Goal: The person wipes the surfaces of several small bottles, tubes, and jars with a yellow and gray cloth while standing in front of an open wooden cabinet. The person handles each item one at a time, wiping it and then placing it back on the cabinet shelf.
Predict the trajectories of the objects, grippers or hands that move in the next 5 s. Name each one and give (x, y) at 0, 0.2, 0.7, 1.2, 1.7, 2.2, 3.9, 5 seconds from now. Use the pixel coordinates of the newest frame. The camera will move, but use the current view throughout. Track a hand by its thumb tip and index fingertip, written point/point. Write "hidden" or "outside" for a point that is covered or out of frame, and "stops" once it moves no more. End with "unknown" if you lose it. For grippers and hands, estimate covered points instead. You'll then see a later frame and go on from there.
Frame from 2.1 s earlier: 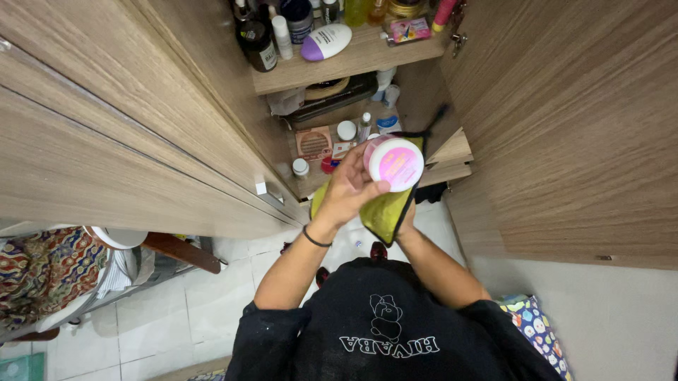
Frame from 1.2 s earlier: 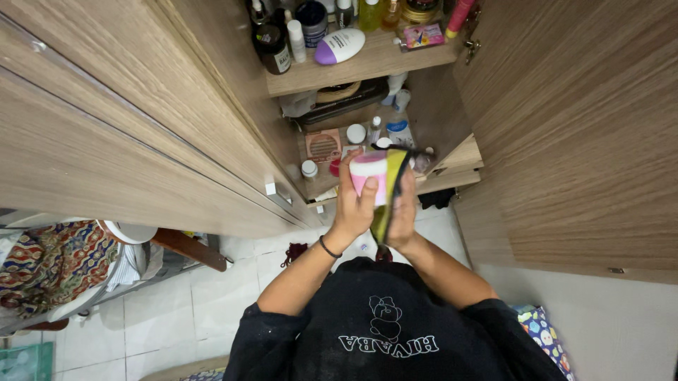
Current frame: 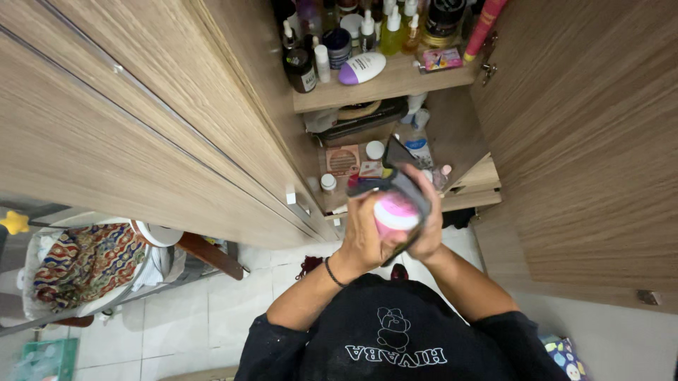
pink jar with white lid: (395, 216) (405, 214) (391, 222) (393, 218) (382, 78) outside hidden hidden
yellow and gray cloth: (400, 188) (417, 237) (395, 197) (398, 180) (411, 218) (435, 221) (432, 231) (373, 215)
left hand: (403, 237)/(383, 191) (415, 258)/(393, 187) (396, 237)/(401, 207) (395, 243)/(399, 196) (414, 102)/(356, 24) outside outside (367, 220)/(369, 203)
right hand: (410, 228)/(411, 171) (434, 181)/(401, 164) (407, 182)/(387, 172) (425, 148)/(397, 156) (418, 182)/(415, 181) (442, 187)/(434, 189) (446, 202)/(434, 206) (392, 227)/(402, 209)

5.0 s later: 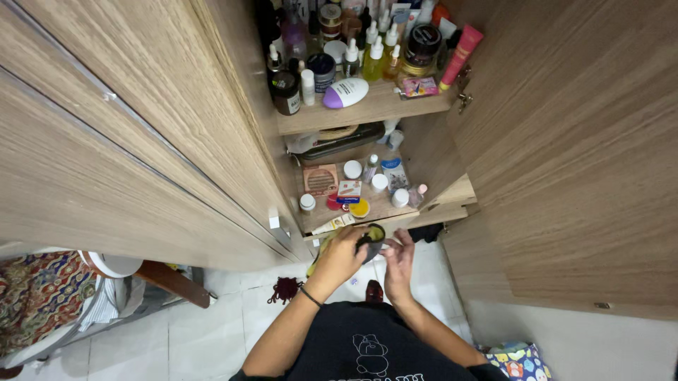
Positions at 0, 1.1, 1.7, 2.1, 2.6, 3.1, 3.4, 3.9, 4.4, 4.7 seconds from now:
yellow and gray cloth: (370, 239) (380, 252) (432, 250) (421, 254) (377, 237) (388, 236) (390, 232) (375, 250) (383, 246) (385, 244)
white and yellow cream tube: (333, 224) hidden (335, 215) (337, 224) (369, 222) (361, 259) (374, 254) (386, 233) (379, 245) (363, 260)
left hand: (366, 246)/(368, 228) (350, 223)/(344, 201) (326, 222)/(324, 207) (329, 240)/(320, 227) (360, 258)/(362, 232) (366, 268)/(369, 239) (373, 268)/(375, 242) (370, 269)/(375, 244) (366, 270)/(371, 247) (367, 270)/(368, 247)
right hand: (387, 251)/(396, 233) (415, 261)/(415, 255) (461, 247)/(460, 242) (445, 249)/(441, 240) (376, 269)/(368, 245) (386, 259)/(373, 239) (395, 229)/(401, 209) (378, 256)/(377, 243) (393, 239)/(391, 226) (407, 227)/(393, 218)

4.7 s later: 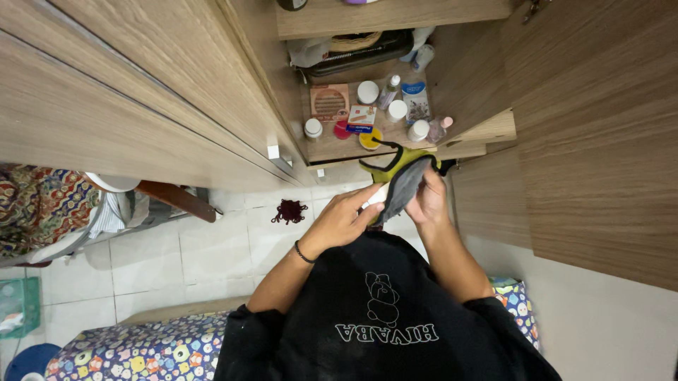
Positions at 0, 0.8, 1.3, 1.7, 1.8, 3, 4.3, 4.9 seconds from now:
yellow and gray cloth: (402, 178) (417, 171) (378, 176) (393, 166) (380, 172) (381, 189) (436, 191) (461, 191)
white and yellow cream tube: (377, 196) (380, 161) (401, 152) (406, 161) (404, 148) (388, 148) (348, 141) (417, 54)
left hand: (381, 206)/(384, 182) (347, 182)/(371, 185) (369, 190)/(371, 191) (378, 195)/(380, 199) (379, 188)/(378, 192) (357, 191)/(352, 183) (357, 152)/(346, 130) (417, 77)/(408, 45)
right hand: (428, 160)/(413, 149) (438, 168)/(416, 151) (384, 180)/(380, 175) (419, 155)/(411, 146) (397, 167)/(390, 158) (390, 184)/(386, 173) (454, 178)/(456, 168) (483, 178)/(483, 166)

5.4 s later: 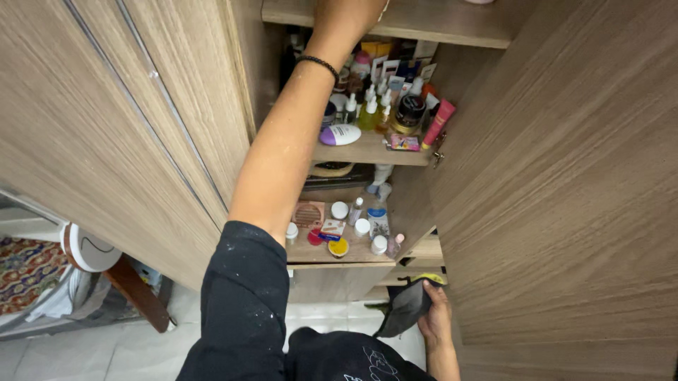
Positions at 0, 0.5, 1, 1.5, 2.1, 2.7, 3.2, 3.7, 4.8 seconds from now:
yellow and gray cloth: (408, 306) (397, 307) (333, 281) (281, 216) (285, 201) (283, 195) (287, 198) (285, 195) (367, 294)
white and yellow cream tube: (376, 90) (398, 1) (391, 13) (391, 13) outside outside outside hidden hidden
right hand: (426, 283)/(423, 274) (411, 287)/(409, 281) (341, 290)/(342, 273) (374, 111)/(371, 103) (375, 12)/outside outside outside outside (396, 288)/(396, 289)

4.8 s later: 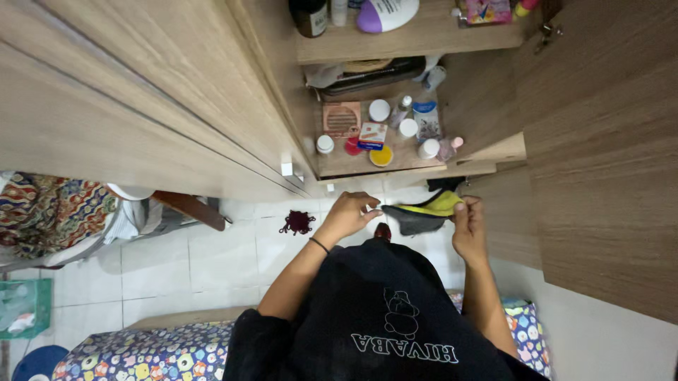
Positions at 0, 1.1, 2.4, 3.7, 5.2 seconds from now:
yellow and gray cloth: (424, 213) (441, 220) (372, 211) (391, 186) (386, 206)
small cream bottle with white cap: (325, 145) (365, 168) (353, 212) (367, 226) (370, 198)
left hand: (379, 215)/(377, 206) (365, 180)/(350, 163) (349, 209)/(352, 182) (337, 218)/(371, 189) (385, 211)/(376, 183)
right hand: (459, 205)/(457, 205) (478, 209)/(479, 203) (378, 214)/(383, 209) (403, 183)/(398, 177) (403, 166)/(398, 168)

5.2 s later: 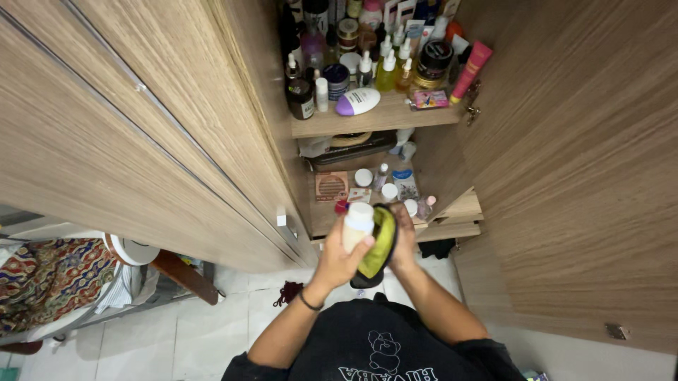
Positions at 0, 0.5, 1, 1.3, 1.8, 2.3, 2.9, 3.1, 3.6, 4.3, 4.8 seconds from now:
yellow and gray cloth: (376, 248) (385, 237) (385, 250) (375, 231) (373, 244) (374, 238) (397, 263) (407, 263) (408, 269) (428, 250) (446, 273)
small cream bottle with white cap: (357, 228) (372, 218) (377, 227) (363, 221) (364, 228) (359, 220) (385, 236) (394, 239) (391, 243) (401, 229) (359, 18)
left hand: (370, 239)/(363, 218) (365, 227)/(366, 202) (377, 242)/(373, 214) (363, 237)/(360, 210) (374, 238)/(369, 214) (369, 227)/(356, 204) (387, 248)/(377, 224) (397, 243)/(389, 224) (377, 233)/(382, 221) (374, 226)/(381, 206) (378, 51)/(319, 4)
right hand: (389, 211)/(385, 214) (394, 234)/(392, 217) (391, 247)/(380, 208) (377, 247)/(381, 216) (389, 228)/(368, 206) (373, 242)/(380, 215) (381, 241)/(372, 222) (405, 220)/(389, 211) (457, 223)/(415, 238) (462, 196)/(433, 209) (482, 231)/(463, 240)

